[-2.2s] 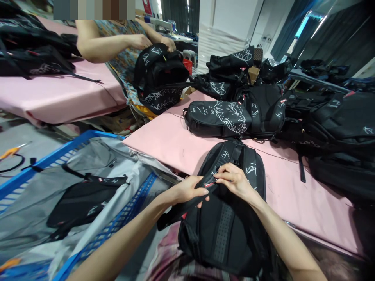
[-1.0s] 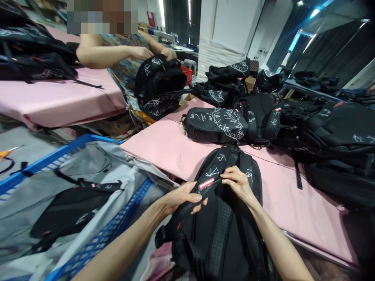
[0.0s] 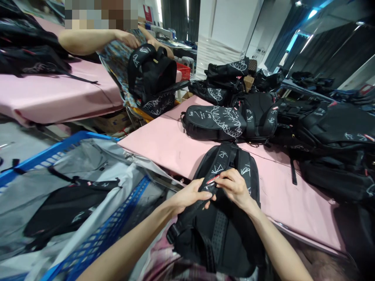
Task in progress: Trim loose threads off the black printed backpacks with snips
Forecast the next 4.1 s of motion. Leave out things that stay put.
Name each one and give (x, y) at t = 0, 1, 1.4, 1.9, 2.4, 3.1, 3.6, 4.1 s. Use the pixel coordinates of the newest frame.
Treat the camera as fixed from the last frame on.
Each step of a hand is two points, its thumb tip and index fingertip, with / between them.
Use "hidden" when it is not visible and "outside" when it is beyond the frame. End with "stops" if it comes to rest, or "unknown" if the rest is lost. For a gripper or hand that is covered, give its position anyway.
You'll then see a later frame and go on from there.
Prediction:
small black thread snips: hidden (233, 198) (234, 198) (225, 211) (294, 228) (275, 221) (272, 220) (270, 219)
left hand: (215, 196)/(216, 190) (230, 210)/(232, 188) (230, 211)/(232, 189) (217, 215)/(218, 196) unknown
right hand: (219, 184)/(212, 183) (240, 206)/(237, 199) (240, 203)/(238, 197) (228, 209)/(223, 211) (280, 221)/(276, 216) (263, 223)/(261, 223) (260, 221)/(258, 220) (258, 221)/(257, 221)

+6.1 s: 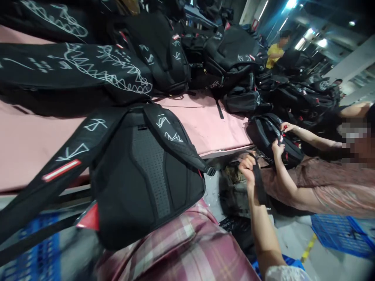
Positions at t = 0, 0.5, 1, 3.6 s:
black printed backpack: (146, 172) (148, 160) (150, 173) outside
small black thread snips: hidden hidden (209, 154) (212, 136)
right hand: (253, 156)/(258, 155) (237, 152)/(241, 151) (208, 154)/(208, 145) (210, 135)/(210, 136)

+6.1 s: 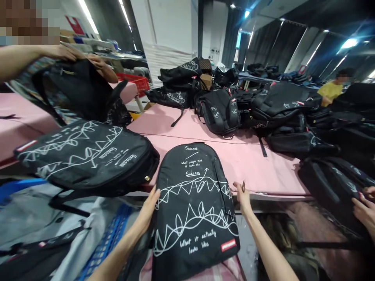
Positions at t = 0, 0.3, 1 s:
small black thread snips: (243, 187) (240, 184) (235, 179)
left hand: (162, 190)/(162, 183) (173, 188)/(166, 180) (173, 191)/(168, 178)

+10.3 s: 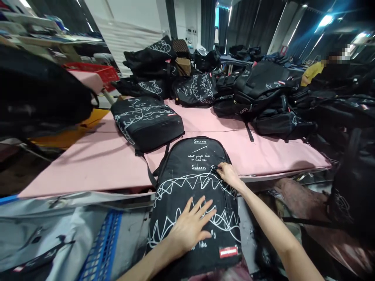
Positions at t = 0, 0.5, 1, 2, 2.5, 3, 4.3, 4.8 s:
black printed backpack: (196, 207) (194, 200) (195, 199) (195, 179) (183, 191) (190, 195) (175, 198) (180, 201)
small black thread snips: hidden hidden hidden hidden (233, 157) (233, 157) (217, 151) (220, 154)
left hand: (209, 235)/(218, 212) (221, 191)/(217, 178) (210, 184)/(210, 174) (215, 193)/(222, 192) (211, 201)/(219, 193) (216, 201)/(220, 188) (134, 165)/(136, 164) (154, 163)/(157, 166)
right hand: (217, 169)/(216, 166) (223, 224)/(219, 227) (228, 189)/(221, 185) unknown

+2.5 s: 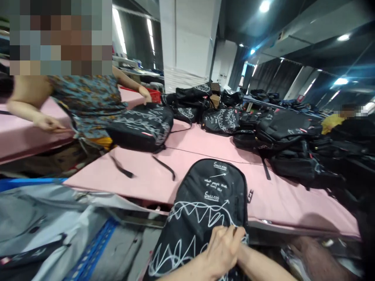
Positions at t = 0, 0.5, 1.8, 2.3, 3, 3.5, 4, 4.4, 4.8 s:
black printed backpack: (202, 222) (206, 229) (193, 228) (197, 233) (198, 230) (194, 233) (192, 243) (193, 241) (194, 228)
small black thread snips: (250, 196) (250, 196) (240, 186) (242, 190) (236, 263) (239, 267) (215, 206) (213, 198) hidden
left hand: (229, 244)/(239, 237) (231, 246)/(238, 230) (165, 181)/(167, 181) (180, 183)/(180, 187) (153, 232)/(149, 244) unknown

